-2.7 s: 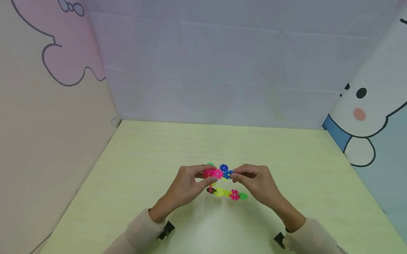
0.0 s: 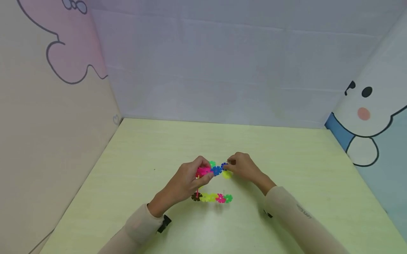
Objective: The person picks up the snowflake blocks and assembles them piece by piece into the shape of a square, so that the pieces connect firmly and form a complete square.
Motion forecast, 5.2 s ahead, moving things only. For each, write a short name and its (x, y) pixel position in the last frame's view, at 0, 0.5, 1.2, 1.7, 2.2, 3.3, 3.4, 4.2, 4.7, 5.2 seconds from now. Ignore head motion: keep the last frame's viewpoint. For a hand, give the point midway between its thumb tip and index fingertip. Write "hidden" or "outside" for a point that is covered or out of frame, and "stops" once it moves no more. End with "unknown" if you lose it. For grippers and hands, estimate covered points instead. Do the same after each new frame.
multicolored snowflake block assembly: (205, 191) (202, 190) (206, 187) (204, 188) (203, 192) (203, 186) (202, 186) (201, 182) stops
light blue snowflake block: (217, 170) (213, 170) (218, 168) (219, 173) (218, 175) (208, 173) (206, 173) (203, 169) stops
dark blue snowflake block: (225, 166) (225, 164) (228, 170) (227, 174) (227, 176) (216, 175) (215, 174) (211, 169) stops
right hand: (225, 166) (225, 164) (230, 170) (228, 173) (226, 175) (217, 174) (216, 171) (225, 174) (228, 174) (228, 173)

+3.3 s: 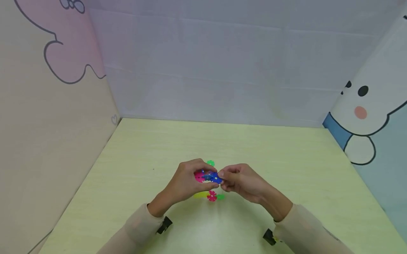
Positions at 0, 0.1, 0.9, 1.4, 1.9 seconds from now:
right hand: (216, 177) (216, 174) (225, 176) stops

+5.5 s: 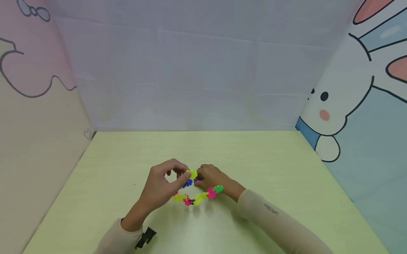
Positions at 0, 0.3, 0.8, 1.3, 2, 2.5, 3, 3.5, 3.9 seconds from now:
multicolored snowflake block assembly: (193, 193) (192, 194) (191, 197) (198, 188) (199, 190) (199, 190) (197, 194) (200, 202) (204, 205)
light blue snowflake block: (184, 186) (184, 186) (184, 188) (192, 184) (194, 187) (195, 187) (193, 192) (191, 197) (190, 201)
yellow snowflake block: (192, 174) (191, 175) (191, 176) (194, 174) (195, 179) (195, 182) (190, 184) (183, 186) (184, 188)
purple snowflake block: (196, 181) (202, 184) (209, 174) (211, 174) (205, 181) (203, 183) (199, 186) (194, 188) (198, 189)
left hand: (188, 174) (188, 175) (188, 177) (190, 176) (192, 183) (192, 185) (199, 186) (193, 189) (195, 191)
right hand: (196, 184) (201, 187) (210, 176) (210, 176) (204, 184) (202, 185) (200, 188) (207, 162) (190, 173)

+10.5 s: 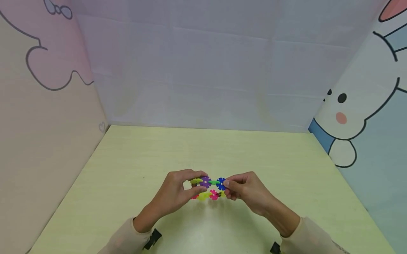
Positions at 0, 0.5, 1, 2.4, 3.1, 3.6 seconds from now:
multicolored snowflake block assembly: (208, 190) (209, 191) (208, 190) (207, 195) (217, 193) (215, 188)
yellow snowflake block: (196, 181) (197, 181) hidden (192, 182) (201, 176) (202, 173)
purple snowflake block: (205, 182) (203, 183) (197, 180) (198, 184) (209, 176) (208, 173)
green snowflake block: (214, 182) (213, 183) (206, 179) (206, 184) (216, 176) (215, 173)
dark blue snowflake block: (222, 183) (220, 185) (215, 181) (215, 185) (224, 177) (222, 174)
left hand: (207, 184) (218, 187) (213, 182) (213, 188) (197, 173) (197, 172)
right hand: (221, 185) (220, 187) (231, 172) (222, 187) (231, 177) (228, 174)

